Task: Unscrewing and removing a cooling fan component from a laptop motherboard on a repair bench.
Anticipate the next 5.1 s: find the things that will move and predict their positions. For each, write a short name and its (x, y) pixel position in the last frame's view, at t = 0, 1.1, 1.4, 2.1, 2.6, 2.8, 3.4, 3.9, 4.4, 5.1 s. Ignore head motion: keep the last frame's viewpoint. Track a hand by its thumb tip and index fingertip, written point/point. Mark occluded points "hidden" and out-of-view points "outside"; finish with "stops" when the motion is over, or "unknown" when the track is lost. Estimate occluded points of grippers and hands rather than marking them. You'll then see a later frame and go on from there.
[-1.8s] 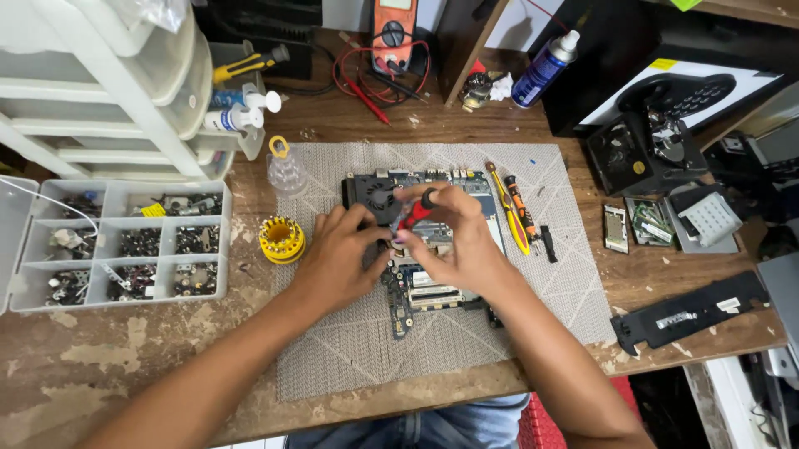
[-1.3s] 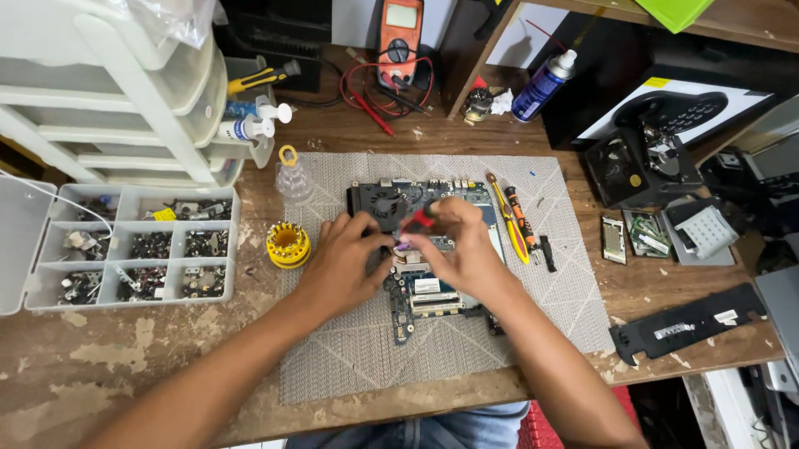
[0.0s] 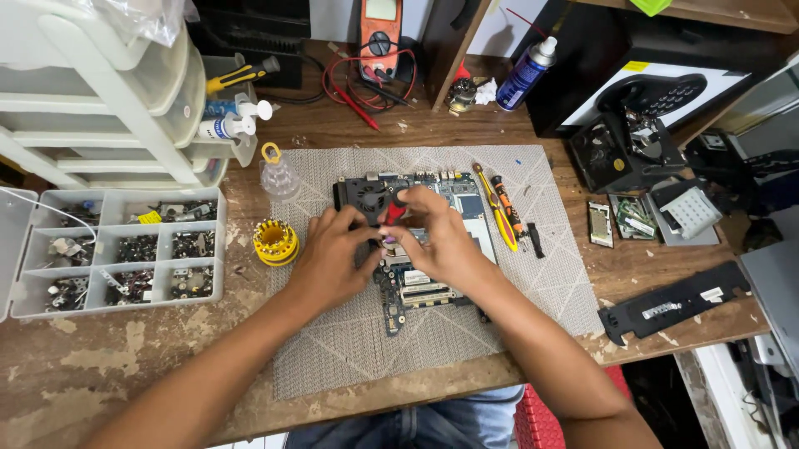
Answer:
red and black screwdriver: (395, 211) (414, 217) (431, 210) (456, 191) (458, 195) (458, 196) (451, 203) (476, 189) (475, 188) (443, 199)
left hand: (378, 259)/(381, 242) (299, 309)/(301, 313) (350, 288)/(354, 287) (385, 250)/(387, 232) (385, 246)/(393, 230) (387, 247)/(393, 233) (388, 250)/(393, 236) (395, 273)/(410, 235) (398, 266)/(407, 241) (381, 259)/(399, 252)
right hand: (388, 229)/(402, 194) (400, 233)/(431, 202) (416, 228)/(467, 188) (438, 204)/(504, 156) (434, 210)/(504, 160) (433, 213)/(500, 162) (430, 221)/(489, 171) (456, 206)/(520, 155) (451, 207)/(509, 151) (436, 223)/(467, 177)

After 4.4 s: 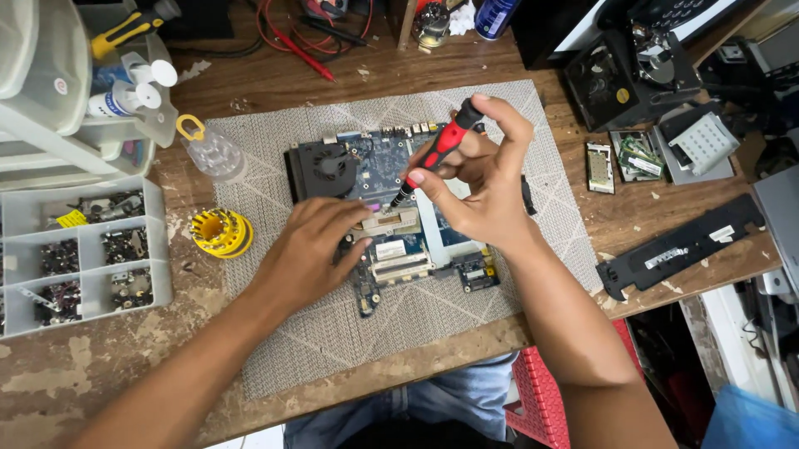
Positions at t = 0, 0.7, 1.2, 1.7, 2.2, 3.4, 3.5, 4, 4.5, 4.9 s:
red and black screwdriver: (439, 148) (408, 162) (403, 165) (395, 182) (397, 179) (399, 180) (401, 179) (392, 186) stops
left hand: (367, 243)/(373, 214) (347, 237)/(367, 226) stops
right hand: (414, 174)/(477, 96) (403, 191)/(433, 133) (389, 189)/(414, 132) (399, 203)/(410, 159) (385, 201)/(407, 159) (387, 206)/(415, 166) (386, 203)/(418, 165) (376, 210)/(399, 166) (386, 209)/(407, 168) (386, 209)/(407, 170)

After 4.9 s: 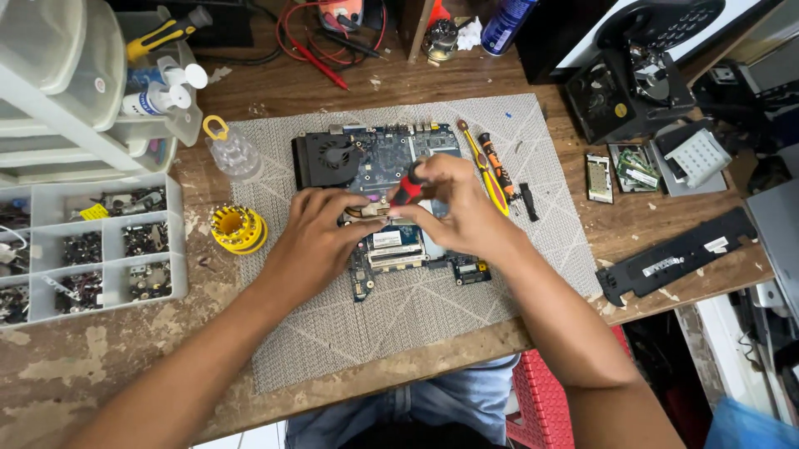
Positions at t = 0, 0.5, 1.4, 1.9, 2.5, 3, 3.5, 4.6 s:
red and black screwdriver: (407, 188) (411, 184) (416, 184) (406, 190) (399, 189) (430, 160) (420, 167) (404, 179)
left hand: (355, 238)/(380, 229) (360, 234)/(365, 200) (344, 241)/(358, 199) (353, 237)/(363, 217) (345, 242)/(378, 232) (354, 243)/(383, 226) (360, 257)/(389, 240) (357, 252)/(384, 231)
right hand: (399, 212)/(422, 175) (402, 206)/(434, 163) (400, 208)/(436, 166) (395, 213)/(423, 176) (397, 209)/(408, 171) (412, 185)/(450, 123) (405, 190)/(435, 126) (398, 201)/(406, 149)

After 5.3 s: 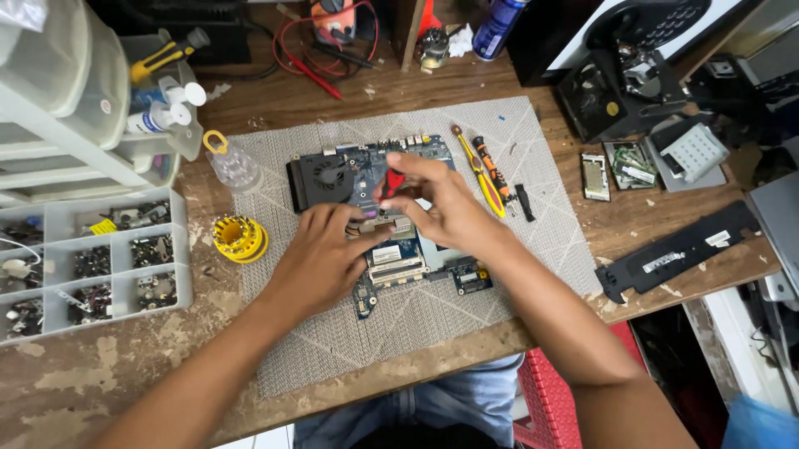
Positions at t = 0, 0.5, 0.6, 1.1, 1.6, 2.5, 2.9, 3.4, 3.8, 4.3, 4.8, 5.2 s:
red and black screwdriver: (392, 182) (406, 183) (400, 189) (373, 214) (357, 226) (371, 185) (350, 191) (411, 182) (404, 192) (404, 192) (400, 204) (394, 204)
left hand: (360, 255)/(389, 237) (337, 240)/(343, 218) (334, 238)/(339, 222) (339, 232)/(342, 224) (344, 230)/(343, 219) (345, 238)/(343, 217) (345, 240)/(341, 220) (362, 246)/(366, 225) (364, 250)/(375, 227) (363, 250)/(377, 225) (363, 249)/(378, 224) (363, 248)/(372, 230)
right hand: (389, 200)/(388, 159) (391, 205)/(420, 146) (385, 212)/(416, 148) (369, 233)/(379, 182) (362, 240)/(351, 200) (356, 203)/(375, 150) (351, 206)/(344, 162) (402, 207)/(425, 139) (397, 218)/(407, 161) (397, 216)/(405, 163) (399, 221)/(395, 182) (391, 218)/(381, 177)

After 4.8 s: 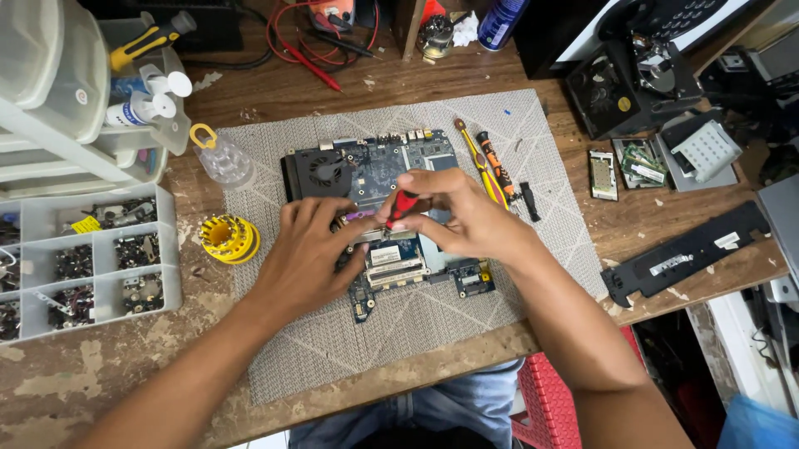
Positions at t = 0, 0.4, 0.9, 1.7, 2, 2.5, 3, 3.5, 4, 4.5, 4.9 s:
red and black screwdriver: (399, 206) (396, 208) (509, 129) (506, 144) (504, 150) stops
yellow toothbrush: (481, 166) (481, 166) (481, 166) (468, 129) (429, 193) (435, 218) (421, 223) (422, 227) (443, 218) (430, 221) (437, 205)
left hand: (360, 250)/(376, 225) (360, 249)/(370, 231) (369, 248)/(371, 234) (361, 241)/(365, 226) stops
right hand: (399, 223)/(395, 184) (390, 220)/(380, 177) (509, 150)/(506, 102) (470, 157)/(472, 145) (430, 204)/(422, 203) (435, 224)/(436, 226) (426, 223)/(430, 230) (422, 229)/(431, 234) (441, 219)/(442, 221) (426, 225)/(429, 228) (439, 210)/(440, 217)

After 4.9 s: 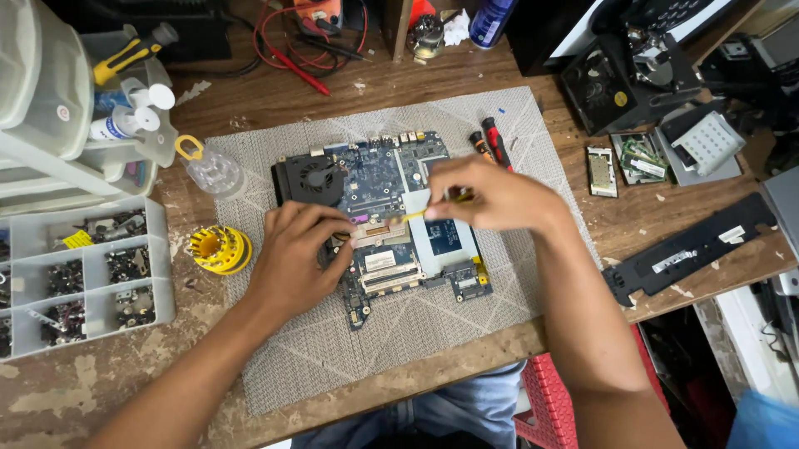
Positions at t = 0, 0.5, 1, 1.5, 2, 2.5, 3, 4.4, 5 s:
yellow toothbrush: (431, 210) (427, 209) (417, 213) (405, 218) (391, 224) (388, 219) (365, 227) (410, 223) (416, 225)
left hand: (350, 241)/(353, 234) (347, 244)/(351, 235) (352, 254)/(354, 233) (352, 252)/(354, 236) (352, 250)/(351, 245) (352, 250)/(340, 205) (351, 258)/(346, 207) (333, 247)/(349, 233) (337, 244)/(352, 230)
right hand: (434, 214)/(434, 222) (429, 210)/(429, 216) (418, 215)/(422, 222) (407, 219)/(409, 223) (398, 230)/(397, 236) (392, 223)/(388, 228) (382, 228)/(368, 230) (417, 224)/(418, 228) (423, 225)/(424, 226)

